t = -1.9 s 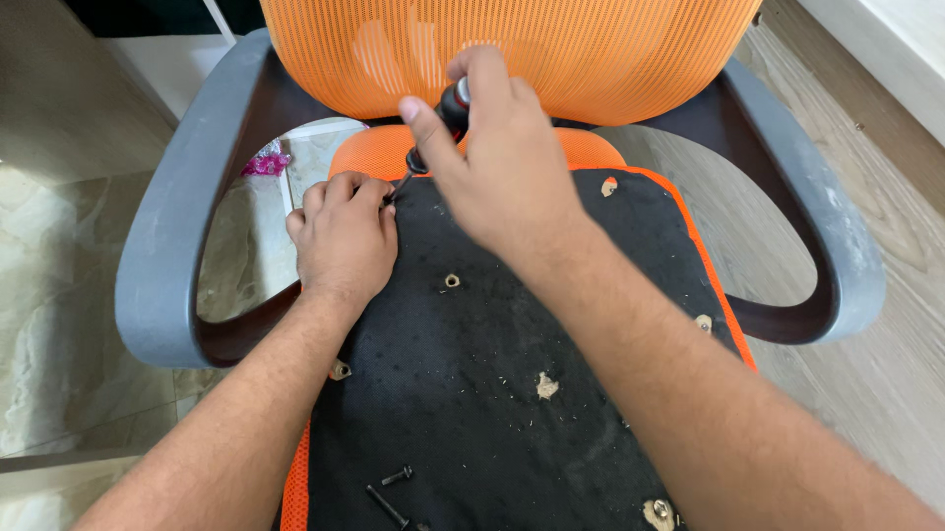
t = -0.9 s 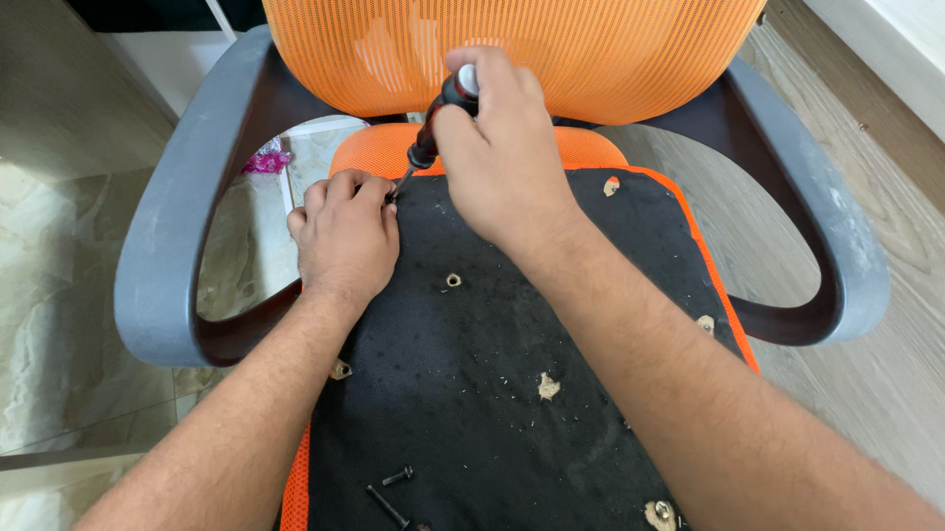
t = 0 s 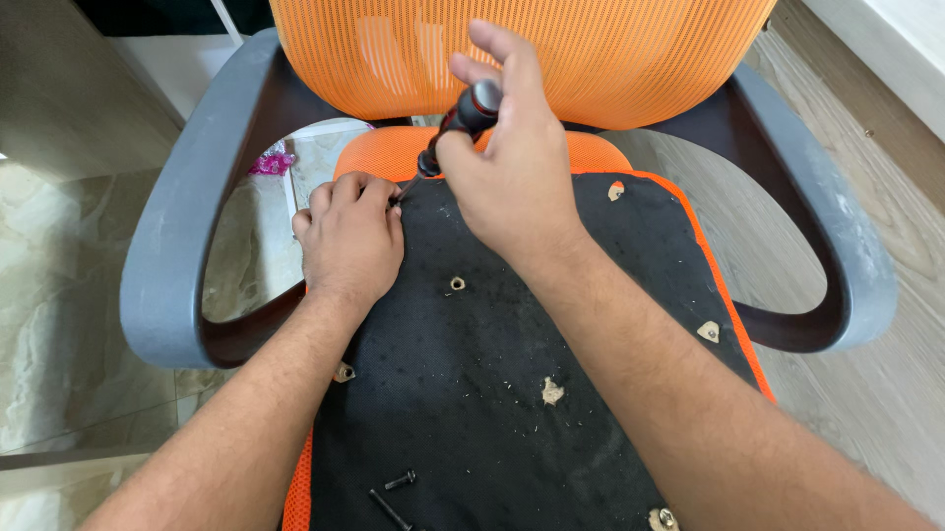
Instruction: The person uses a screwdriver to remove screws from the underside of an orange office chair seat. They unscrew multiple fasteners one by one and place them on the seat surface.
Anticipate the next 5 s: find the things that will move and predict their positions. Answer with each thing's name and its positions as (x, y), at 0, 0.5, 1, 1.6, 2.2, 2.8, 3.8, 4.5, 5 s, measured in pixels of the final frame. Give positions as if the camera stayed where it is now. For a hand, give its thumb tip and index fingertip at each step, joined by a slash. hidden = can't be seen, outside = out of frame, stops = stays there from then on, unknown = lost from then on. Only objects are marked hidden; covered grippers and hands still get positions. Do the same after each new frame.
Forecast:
black and red screwdriver: (446, 143) (432, 143) (447, 162) (461, 162) (460, 149) (450, 160) (470, 171) (448, 148) (466, 164)
right hand: (460, 132)/(484, 29) (452, 143)/(466, 53) (432, 137)/(478, 146) (461, 134)/(484, 148) (476, 134)/(501, 82) (469, 163)/(477, 64) (493, 174)/(513, 117) (476, 151)/(489, 85) (485, 132)/(496, 107)

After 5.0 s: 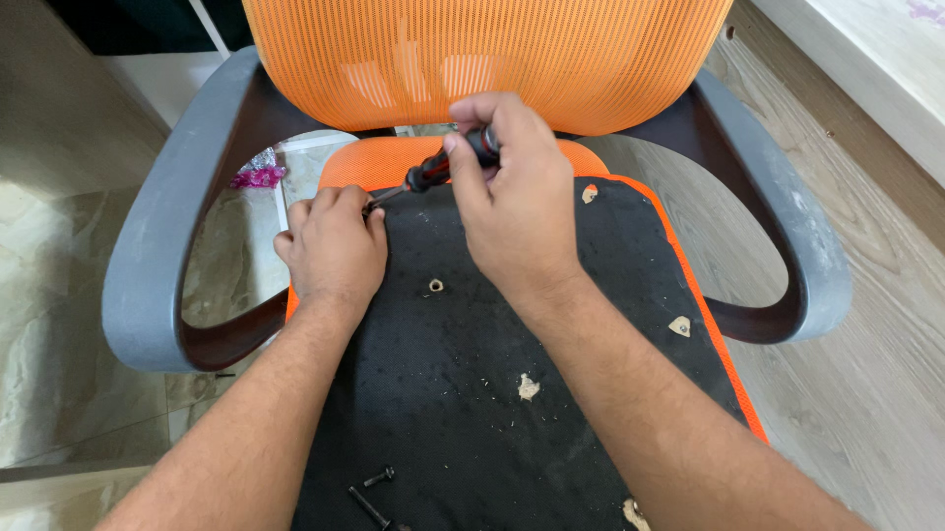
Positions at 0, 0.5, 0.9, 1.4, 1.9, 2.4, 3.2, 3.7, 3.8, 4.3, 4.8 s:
black and red screwdriver: (434, 171) (454, 169) (500, 181) (489, 208) (501, 240) (509, 252) stops
right hand: (450, 141)/(460, 117) (472, 124)/(484, 106) (499, 111)/(519, 93) (476, 161)/(519, 118) (537, 207)/(566, 194) (553, 208)/(556, 221) (550, 212)/(554, 219) stops

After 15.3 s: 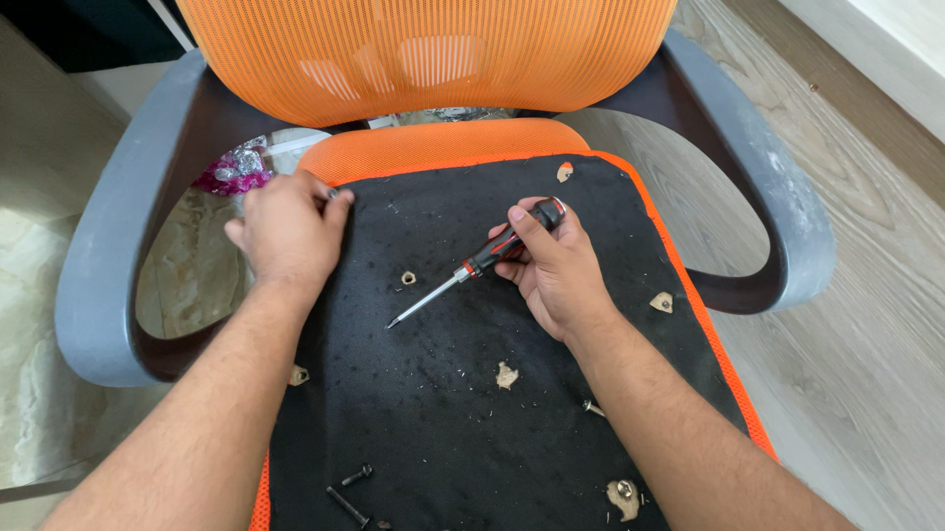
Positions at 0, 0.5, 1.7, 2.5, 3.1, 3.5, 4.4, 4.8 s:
black and red screwdriver: (483, 260) (492, 263) (562, 297) (562, 334) (574, 381) (569, 388) (573, 403) (564, 425)
black screw: (329, 193) hidden (474, 349) (470, 359) (474, 411) (474, 432) stops
left hand: (343, 203)/(327, 203) (414, 261)/(421, 245) (469, 366)/(472, 353) (478, 366)/(474, 353) (490, 421)/(478, 406) (489, 442)/(482, 422) stops
right hand: (521, 209)/(522, 206) (533, 202)/(530, 205) (602, 243)/(616, 226) (564, 326)/(620, 260) (563, 351)/(625, 292) (551, 366)/(612, 302) (541, 379)/(622, 333) (529, 402)/(600, 346)

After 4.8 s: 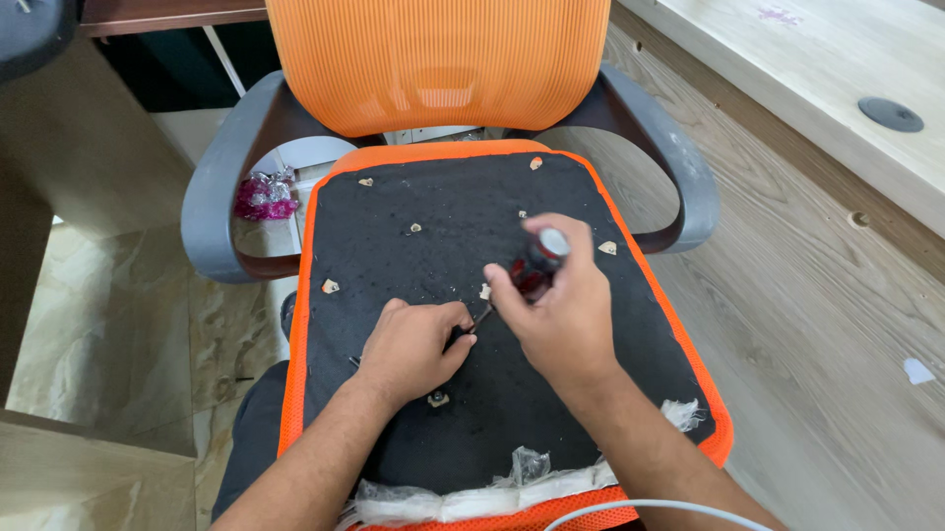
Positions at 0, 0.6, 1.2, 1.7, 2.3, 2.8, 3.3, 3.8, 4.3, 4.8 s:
black and red screwdriver: (515, 285) (517, 270) (512, 268) (523, 279) (526, 288) (532, 288) (523, 297) (511, 283) (522, 279) (525, 262)
left hand: (470, 340)/(464, 333) (470, 341)/(462, 334) (468, 338)/(456, 334) (465, 344)/(453, 334) (453, 350)/(455, 338) (461, 345)/(464, 334) (471, 356)/(464, 331) (476, 346)/(466, 324) (481, 337)/(481, 331) (465, 339)/(474, 323)
right hand: (492, 270)/(536, 227) (500, 251)/(545, 229) (494, 258)/(529, 241) (500, 267)/(527, 259) (507, 266)/(523, 252) (514, 267)/(526, 255) (511, 246)/(518, 288) (487, 241)/(499, 282) (515, 225)/(512, 266) (516, 267)/(524, 223)

